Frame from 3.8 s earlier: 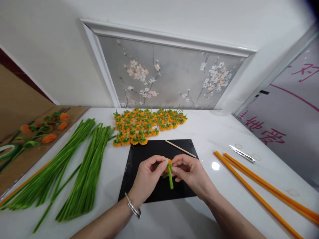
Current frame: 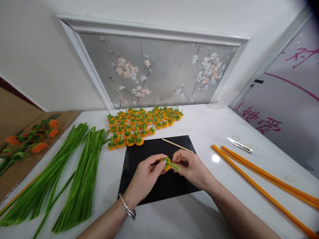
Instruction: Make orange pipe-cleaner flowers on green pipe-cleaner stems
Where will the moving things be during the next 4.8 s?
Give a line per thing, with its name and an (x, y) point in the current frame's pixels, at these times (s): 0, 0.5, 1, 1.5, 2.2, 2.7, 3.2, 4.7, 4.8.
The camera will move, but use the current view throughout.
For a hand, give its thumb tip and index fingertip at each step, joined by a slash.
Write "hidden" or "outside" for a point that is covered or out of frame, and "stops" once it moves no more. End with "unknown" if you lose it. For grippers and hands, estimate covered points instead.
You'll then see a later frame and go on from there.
orange pipe-cleaner flower with green stem: (167, 165) (167, 164) (169, 165) (169, 165) (166, 168) (168, 169) (167, 169) (165, 175) (165, 174)
left hand: (167, 161)/(169, 159) (164, 165)/(167, 166) (164, 167)/(167, 169) (166, 167)/(168, 169) (168, 165)/(170, 161) (170, 168)/(173, 165) (170, 167)/(169, 167) (172, 178)/(173, 172) (173, 180)/(173, 172)
right hand: (172, 165)/(174, 164) (175, 164)/(171, 166) (177, 165)/(174, 170) (171, 165)/(174, 168) (174, 164)/(167, 170) (177, 166)/(167, 169) (174, 163)/(168, 167) (175, 173)/(168, 175) (176, 170)/(170, 174)

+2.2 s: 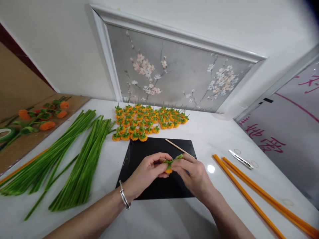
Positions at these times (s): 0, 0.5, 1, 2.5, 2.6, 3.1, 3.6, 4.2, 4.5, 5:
orange pipe-cleaner flower with green stem: (169, 167) (170, 168) (170, 168) (167, 173) (167, 172) (168, 170) (169, 165) (171, 166) (171, 164) (170, 163)
left hand: (171, 164)/(173, 160) (173, 167)/(175, 165) (174, 166)/(172, 166) (174, 177)/(175, 172) (174, 179)/(175, 172) (168, 160)/(173, 168) (164, 166)/(173, 167) (167, 162)/(171, 162) (168, 164)/(172, 159) (171, 167)/(172, 158)
right hand: (177, 164)/(170, 169) (179, 167)/(169, 168) (177, 163)/(171, 166) (178, 173)/(170, 174) (178, 170)/(172, 173) (177, 171)/(170, 173) (174, 163)/(175, 173) (181, 164)/(172, 165) (183, 159)/(178, 159) (176, 165)/(175, 164)

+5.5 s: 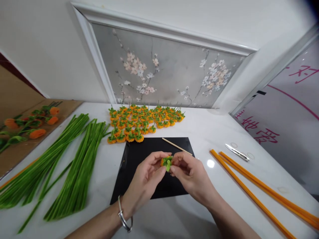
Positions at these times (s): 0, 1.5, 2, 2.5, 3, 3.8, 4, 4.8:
orange pipe-cleaner flower with green stem: (167, 163) (167, 162) (168, 162) (164, 162) (166, 165) (165, 173) (165, 173) (165, 164)
left hand: (169, 165)/(170, 157) (168, 162)/(169, 155) (168, 165)/(166, 155) (165, 162)/(167, 155) (165, 167)/(169, 157) (169, 174)/(166, 158) (168, 173)/(166, 159) (169, 172)/(172, 164)
right hand: (172, 167)/(172, 166) (176, 161)/(168, 164) (174, 162)/(172, 163) (174, 165)/(173, 165) (175, 166)/(168, 166) (179, 170)/(165, 173) (178, 170)/(165, 172) (173, 168)/(171, 163)

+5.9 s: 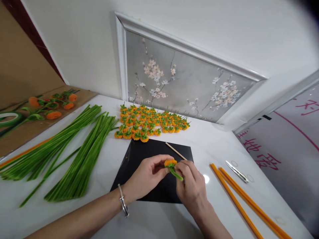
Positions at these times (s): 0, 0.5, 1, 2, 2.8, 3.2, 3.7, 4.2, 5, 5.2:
left hand: (169, 170)/(175, 161) (162, 164)/(169, 150) (171, 175)/(175, 153) (169, 171)/(178, 162) (168, 171)/(172, 155) (168, 171)/(176, 163) (169, 171)/(178, 164) (170, 171)/(178, 162) (169, 164)/(175, 161) (169, 161)/(174, 160)
right hand: (180, 171)/(174, 170) (177, 165)/(172, 173) (177, 167)/(172, 176) (183, 171)/(173, 166) (183, 165)/(178, 159) (180, 167)/(174, 160) (179, 170)/(173, 164) stops

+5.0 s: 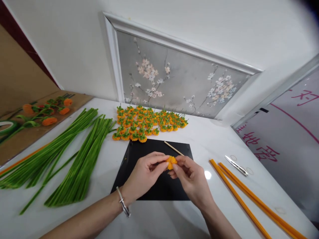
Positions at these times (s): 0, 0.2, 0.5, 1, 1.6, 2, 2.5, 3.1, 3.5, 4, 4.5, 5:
orange pipe-cleaner flower with green stem: (171, 163) (170, 164) (171, 166) (171, 167) (171, 164) (171, 162) (172, 168) (169, 161) (166, 160) (165, 165) (164, 166) (168, 168)
left hand: (168, 163)/(173, 160) (167, 160)/(172, 158) (166, 165)/(174, 164) (168, 167)/(175, 165) (169, 164)/(173, 160) (172, 168)/(175, 156) (176, 175)/(177, 166) (170, 169)/(170, 155) (169, 168)/(168, 150) (165, 167)/(171, 160) (168, 167)/(170, 163) (172, 174)/(173, 159)
right hand: (174, 165)/(173, 162) (173, 167)/(172, 162) (176, 167)/(173, 166) (175, 168)/(173, 168) (178, 162)/(172, 159) (178, 162)/(177, 162) (175, 168)/(178, 165) (172, 168)/(169, 163) (179, 164)/(174, 168) (174, 165)/(168, 166) (175, 166)/(170, 169) (180, 160)/(176, 165)

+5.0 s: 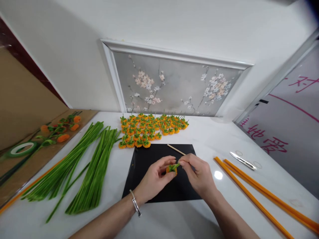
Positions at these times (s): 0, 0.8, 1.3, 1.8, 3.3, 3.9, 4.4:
orange pipe-cleaner flower with green stem: (172, 169) (149, 151) (115, 155) (113, 156) (117, 153) stops
left hand: (177, 174)/(176, 160) (164, 168)/(162, 164) (157, 164)/(161, 167) (156, 165)/(160, 167) (174, 171)/(171, 177) (172, 172)/(170, 177) (170, 172)/(169, 178)
right hand: (182, 160)/(179, 166) (154, 140)/(153, 145) (119, 148)/(118, 153) (119, 147)/(118, 148) (182, 189)/(171, 185) (186, 154)/(180, 154) (179, 127)/(180, 124)

